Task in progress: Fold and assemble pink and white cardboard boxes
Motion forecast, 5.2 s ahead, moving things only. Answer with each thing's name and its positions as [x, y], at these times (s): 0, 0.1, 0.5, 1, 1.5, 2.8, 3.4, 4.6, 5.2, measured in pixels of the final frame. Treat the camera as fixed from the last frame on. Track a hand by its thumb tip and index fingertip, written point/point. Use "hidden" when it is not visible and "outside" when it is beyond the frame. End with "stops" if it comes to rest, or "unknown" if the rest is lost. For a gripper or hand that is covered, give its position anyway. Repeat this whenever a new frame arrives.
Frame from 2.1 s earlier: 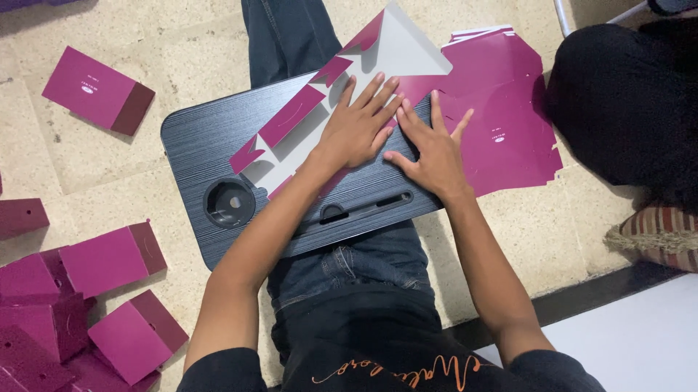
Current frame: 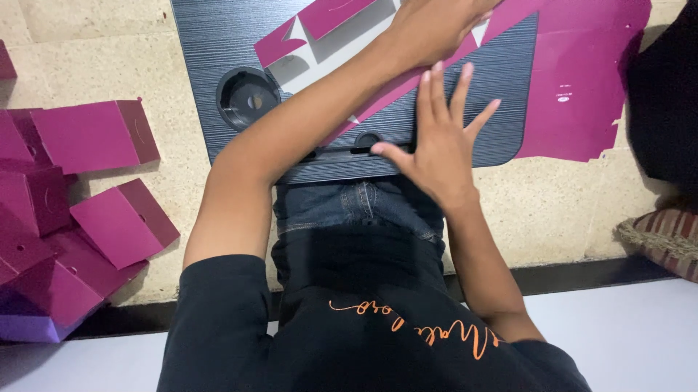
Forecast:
pink and white cardboard box: [387, 38] [388, 39] [397, 35] [417, 16] [412, 49] [416, 24] [426, 4] [404, 9] [402, 12]
right hand: [368, 148]/[427, 72] [354, 160]/[412, 81] [309, 218]/[339, 137] [410, 161]/[427, 121] [500, 131]/[534, 103] [487, 135]/[500, 114] [501, 134]/[495, 115] [533, 50]/[549, 14] [543, 37]/[555, 2]

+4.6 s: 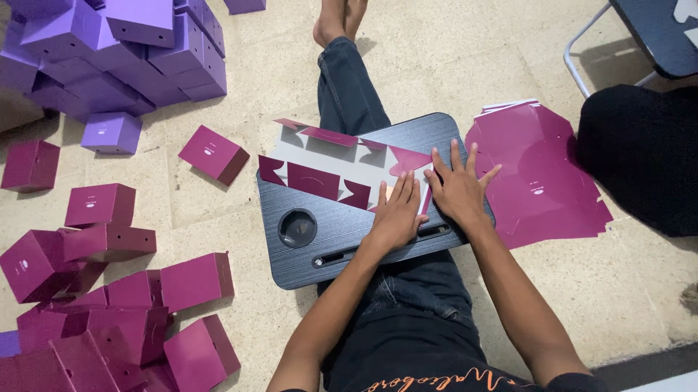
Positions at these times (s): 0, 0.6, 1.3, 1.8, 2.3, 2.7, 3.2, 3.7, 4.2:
pink and white cardboard box: [347, 170] [346, 171] [347, 177] [352, 171] [360, 167] [362, 168] stops
left hand: [429, 218]/[419, 182] [428, 219]/[419, 184] [442, 219]/[418, 178] [430, 230]/[430, 191] [383, 230]/[389, 215] [364, 220]/[370, 213] [349, 216]/[333, 198] stops
right hand: [428, 172]/[432, 154] [429, 165]/[432, 148] [436, 162]/[447, 134] [412, 190]/[426, 143] [425, 172]/[431, 145] [416, 177]/[426, 149] [427, 171]/[433, 151] stops

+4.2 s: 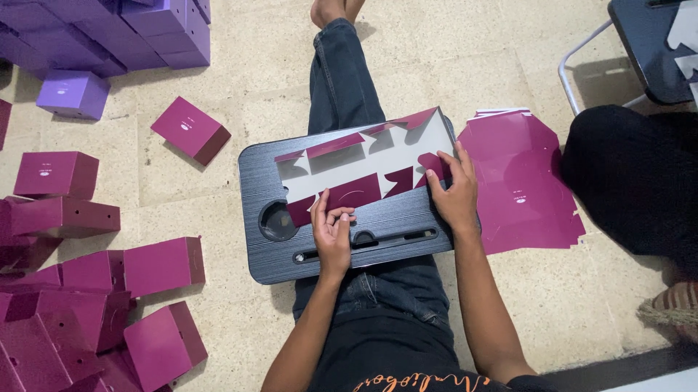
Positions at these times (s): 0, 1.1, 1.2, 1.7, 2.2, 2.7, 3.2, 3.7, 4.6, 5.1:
pink and white cardboard box: [366, 164] [367, 168] [367, 168] [368, 170] [378, 175] [386, 178] [383, 179] [381, 181] [375, 178] [380, 175]
left hand: [345, 214]/[326, 189] [347, 216]/[345, 205] [346, 216]/[344, 205] [341, 223]/[319, 203] [356, 213]/[354, 211] [353, 215]/[351, 210] [356, 220]/[352, 212] [363, 227]/[358, 212] [364, 227]/[363, 215] [364, 228]/[360, 210]
right hand: [428, 173]/[438, 153] [428, 175]/[438, 156] [427, 176]/[438, 157] [433, 183]/[436, 177] [412, 197]/[420, 178] [418, 200]/[422, 193] [407, 204]/[408, 203] [402, 213]/[390, 212] [397, 217]/[379, 214] [400, 212]/[383, 203]

